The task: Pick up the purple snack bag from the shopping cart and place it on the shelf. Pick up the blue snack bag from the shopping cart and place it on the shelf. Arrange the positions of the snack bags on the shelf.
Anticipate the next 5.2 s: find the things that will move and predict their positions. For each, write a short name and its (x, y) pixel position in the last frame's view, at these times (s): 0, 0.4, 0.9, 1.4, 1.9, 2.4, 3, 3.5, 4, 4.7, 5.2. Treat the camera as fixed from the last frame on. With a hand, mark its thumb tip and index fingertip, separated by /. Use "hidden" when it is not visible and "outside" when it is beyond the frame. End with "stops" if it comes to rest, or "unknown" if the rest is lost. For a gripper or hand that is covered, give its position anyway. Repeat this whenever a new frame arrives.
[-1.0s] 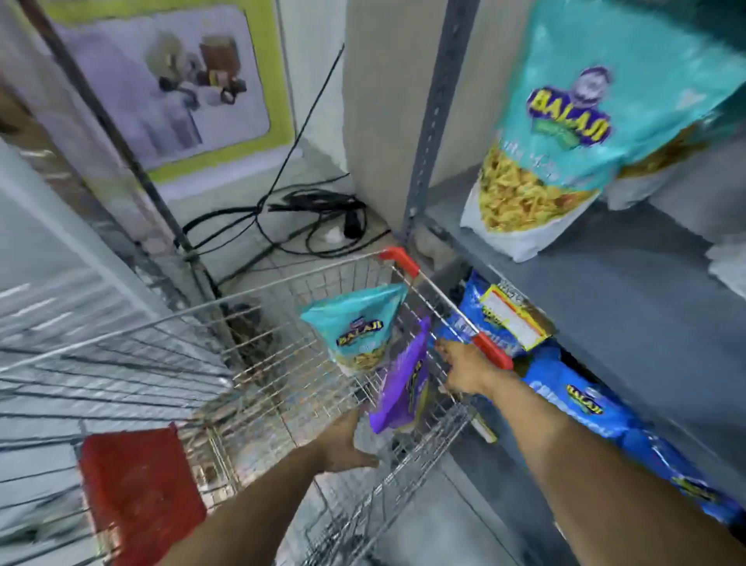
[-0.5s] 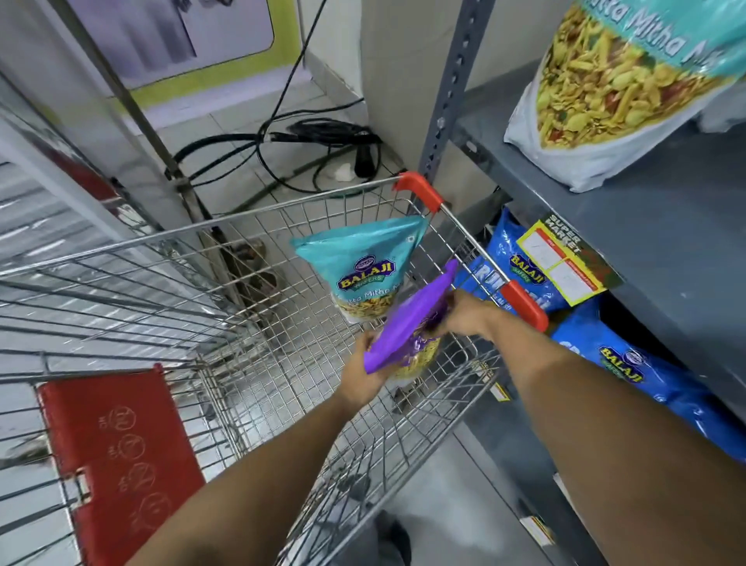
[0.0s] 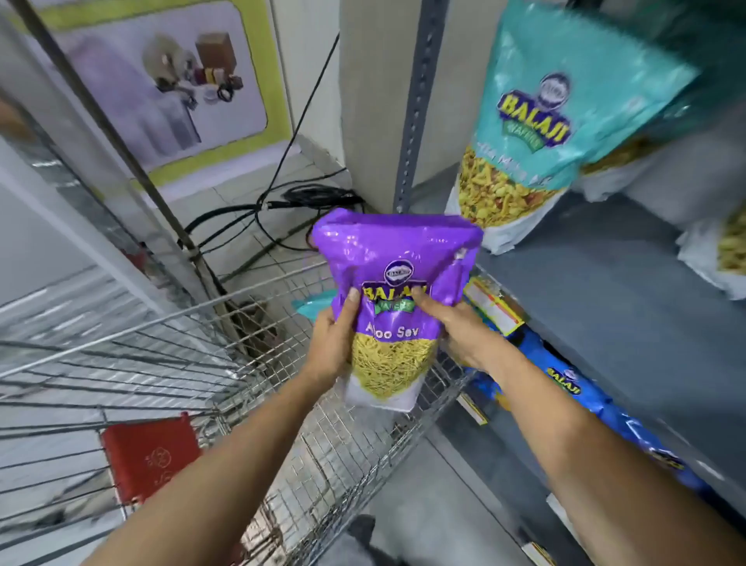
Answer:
purple Aloo Sev snack bag: (394, 308) (656, 324) outside outside outside stops
teal Khatta Mitha snack bag: (312, 307) (312, 307) (312, 307) (312, 307) (312, 307) (358, 322) (367, 316) (501, 270) outside outside outside
teal Khatta Mitha snack bag: (542, 126) (542, 126) (542, 126) (542, 126) (542, 126) (542, 126) (542, 126) (542, 126) (542, 126) (542, 126) (498, 146)
left hand: (363, 296)/(378, 312) (645, 263)/(626, 302) outside outside (541, 324)/(542, 321) (330, 362)/(299, 323) (341, 314)/(347, 325) (489, 239)/(487, 272) outside/(745, 224) (583, 252)/(549, 263) (535, 238)/(464, 180)
right hand: (411, 299)/(407, 287) outside/(683, 289) outside outside (684, 391)/(745, 381) (367, 329)/(387, 305) (374, 303)/(377, 304) (575, 247)/(570, 248) outside (688, 347)/(730, 319) (656, 348)/(703, 326)

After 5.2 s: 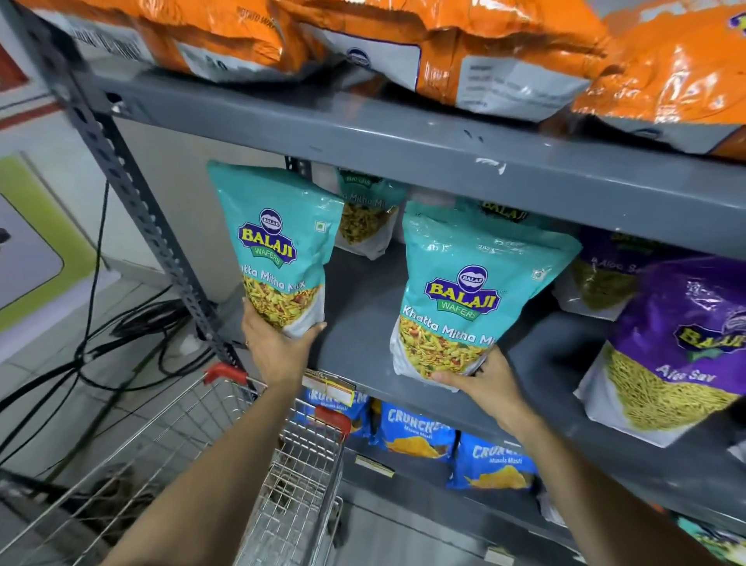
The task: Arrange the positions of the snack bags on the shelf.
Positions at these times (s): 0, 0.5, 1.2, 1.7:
teal Khatta Mitha snack bag: (276, 249) (278, 277) stops
left hand: (325, 322)/(246, 298) (348, 348)/(330, 332) (659, 436)/(590, 356) (648, 442)/(601, 387)
right hand: (432, 377)/(460, 338) (475, 395)/(495, 351) outside outside

